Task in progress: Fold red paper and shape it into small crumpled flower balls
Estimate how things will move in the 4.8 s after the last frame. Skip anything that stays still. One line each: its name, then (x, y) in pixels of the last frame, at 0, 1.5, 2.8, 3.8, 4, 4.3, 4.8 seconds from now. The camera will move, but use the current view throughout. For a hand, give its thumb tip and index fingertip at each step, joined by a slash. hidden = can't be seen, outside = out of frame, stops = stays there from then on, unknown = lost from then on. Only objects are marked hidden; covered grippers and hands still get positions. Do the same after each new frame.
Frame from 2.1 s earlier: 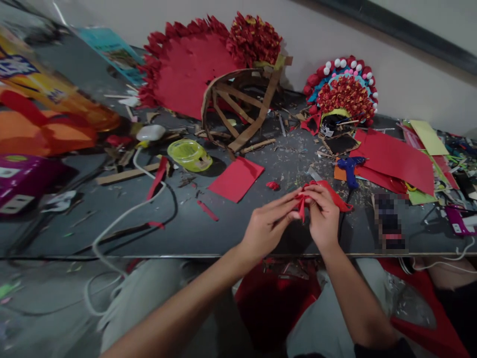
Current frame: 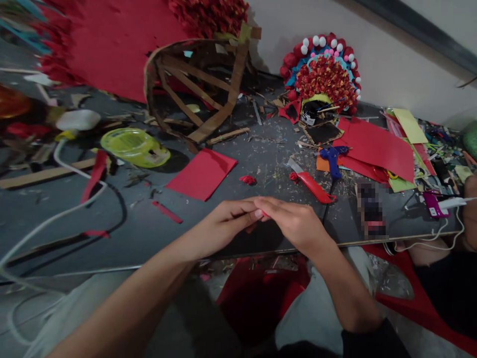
red paper piece (crumpled into ball): (265, 216) (265, 213) (269, 225) (263, 192) (262, 190) (262, 190) (251, 182)
left hand: (269, 215)/(262, 227) (262, 203)/(272, 215) (275, 223)/(271, 234) (271, 195)/(274, 184) (269, 192)/(271, 183) (270, 193)/(272, 184) (259, 186)/(260, 175)
right hand: (270, 214)/(249, 203) (274, 207)/(254, 199) (278, 221)/(254, 215) (380, 204)/(375, 197) (385, 220)/(390, 207) (379, 226)/(385, 209) (385, 220)/(387, 209)

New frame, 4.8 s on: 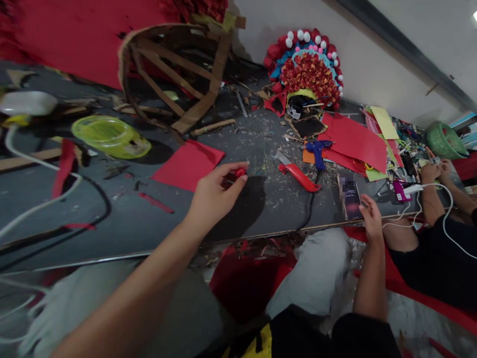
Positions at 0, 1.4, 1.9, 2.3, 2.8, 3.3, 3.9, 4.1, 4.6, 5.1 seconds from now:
red paper piece (crumpled into ball): (240, 173) (265, 144) stops
red paper piece (crumpled into ball): hidden (219, 162) (264, 182) (244, 190) (265, 191) (244, 186) (255, 187) (260, 193) (249, 190) (253, 193)
left hand: (249, 176)/(248, 167) (215, 171)/(225, 168) (256, 184)/(263, 187) (259, 189)/(257, 190) (261, 191)/(262, 196) (255, 188)/(255, 191) (256, 187)/(260, 193) (260, 195)/(260, 201) (260, 191)/(256, 200) (253, 186)/(258, 198)
right hand: (360, 205)/(363, 196) (248, 185)/(246, 162) (280, 182)/(255, 170) (256, 194)/(233, 170) (272, 184)/(251, 184) (254, 192)/(236, 172) (264, 187)/(245, 183) (263, 187)/(243, 188) (256, 194)/(238, 177) (259, 189)/(245, 189)

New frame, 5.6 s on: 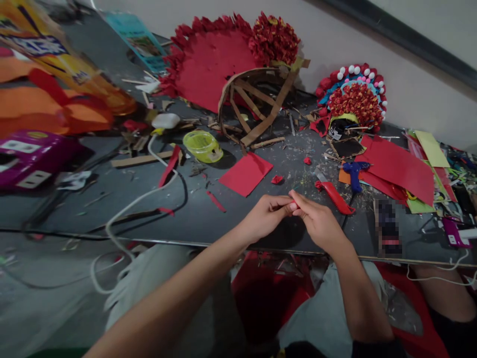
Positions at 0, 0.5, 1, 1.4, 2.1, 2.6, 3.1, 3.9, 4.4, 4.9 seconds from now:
red paper piece (crumpled into ball): (293, 205) (296, 210) (299, 206) hidden hidden (311, 182) stops
red paper piece (crumpled into ball): hidden hidden hidden hidden hidden (285, 198) (319, 192) (302, 206) (294, 196) (297, 202)
left hand: (301, 207)/(299, 217) (302, 212)/(289, 221) (294, 201)/(288, 205) (250, 176)/(234, 160) (226, 170)/(223, 166) (281, 193)/(289, 191) (315, 196)/(322, 195) (309, 208)/(307, 213) (300, 198)/(299, 205) (305, 201)/(296, 214)
right hand: (298, 211)/(285, 191) (297, 215)/(283, 198) (297, 207)/(290, 202) (312, 191)/(303, 186) (311, 193)/(300, 183) (291, 205)/(279, 198) (327, 191)/(320, 182) (315, 200)/(300, 201) (299, 206)/(287, 189) (302, 206)/(291, 192)

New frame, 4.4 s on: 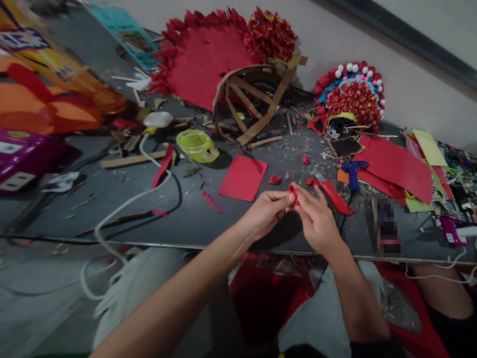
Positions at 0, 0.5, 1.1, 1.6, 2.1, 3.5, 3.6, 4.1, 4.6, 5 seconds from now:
red paper piece (crumpled into ball): (293, 196) (295, 202) (297, 204) (296, 210) (294, 200) (295, 210) (293, 210) (293, 211) (295, 206) (300, 209)
left hand: (299, 198)/(298, 205) (303, 201)/(295, 215) (300, 193)/(298, 216) (298, 210)/(295, 220) (292, 205)/(288, 212) (297, 208)/(288, 222) (295, 207)/(286, 222) (297, 212)/(292, 218) (290, 204)/(295, 208) (297, 212)/(303, 209)
right hand: (298, 207)/(285, 189) (301, 207)/(289, 192) (299, 203)/(293, 204) (298, 207)/(281, 194) (290, 207)/(290, 201) (293, 212)/(295, 220) (293, 211)/(296, 219) (288, 214)/(294, 216) (289, 208)/(292, 215) (293, 213)/(294, 216)

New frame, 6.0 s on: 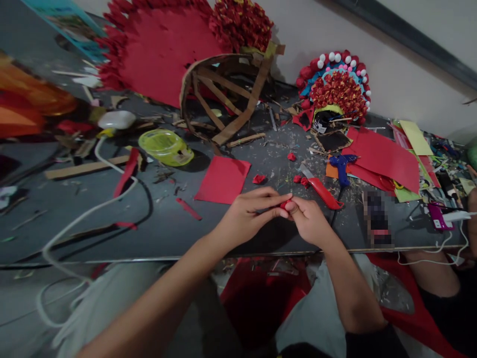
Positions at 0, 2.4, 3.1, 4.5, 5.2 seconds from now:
red paper piece (crumpled into ball): (285, 205) (292, 185) stops
right hand: (282, 202)/(282, 217) (290, 192)/(293, 201) (273, 204)/(279, 179) (344, 181)/(326, 202) (333, 186)/(321, 214)

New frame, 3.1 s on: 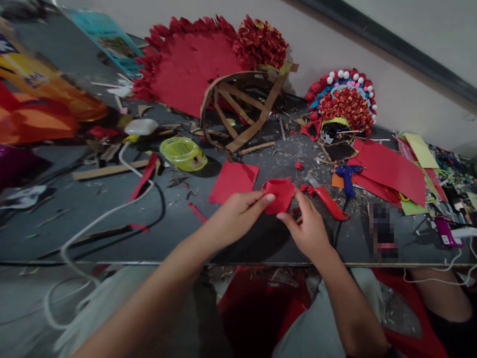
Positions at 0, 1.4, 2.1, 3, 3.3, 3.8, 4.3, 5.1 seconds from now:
red paper piece (crumpled into ball): (278, 196) hidden hidden hidden hidden (310, 233) (303, 230) (295, 215)
left hand: (274, 196)/(261, 214) (305, 223)/(302, 241) (294, 207)/(295, 219) (304, 214)/(305, 228) (314, 234)/(317, 230) (312, 240)/(317, 233) (312, 234)/(310, 232) (288, 215)/(301, 212)
right hand: (281, 212)/(287, 188) (353, 193)/(334, 213) (341, 197)/(328, 225) (319, 207)/(321, 189) (321, 219)/(315, 210) (318, 215)/(304, 198) (314, 204)/(293, 202) (295, 211)/(288, 228)

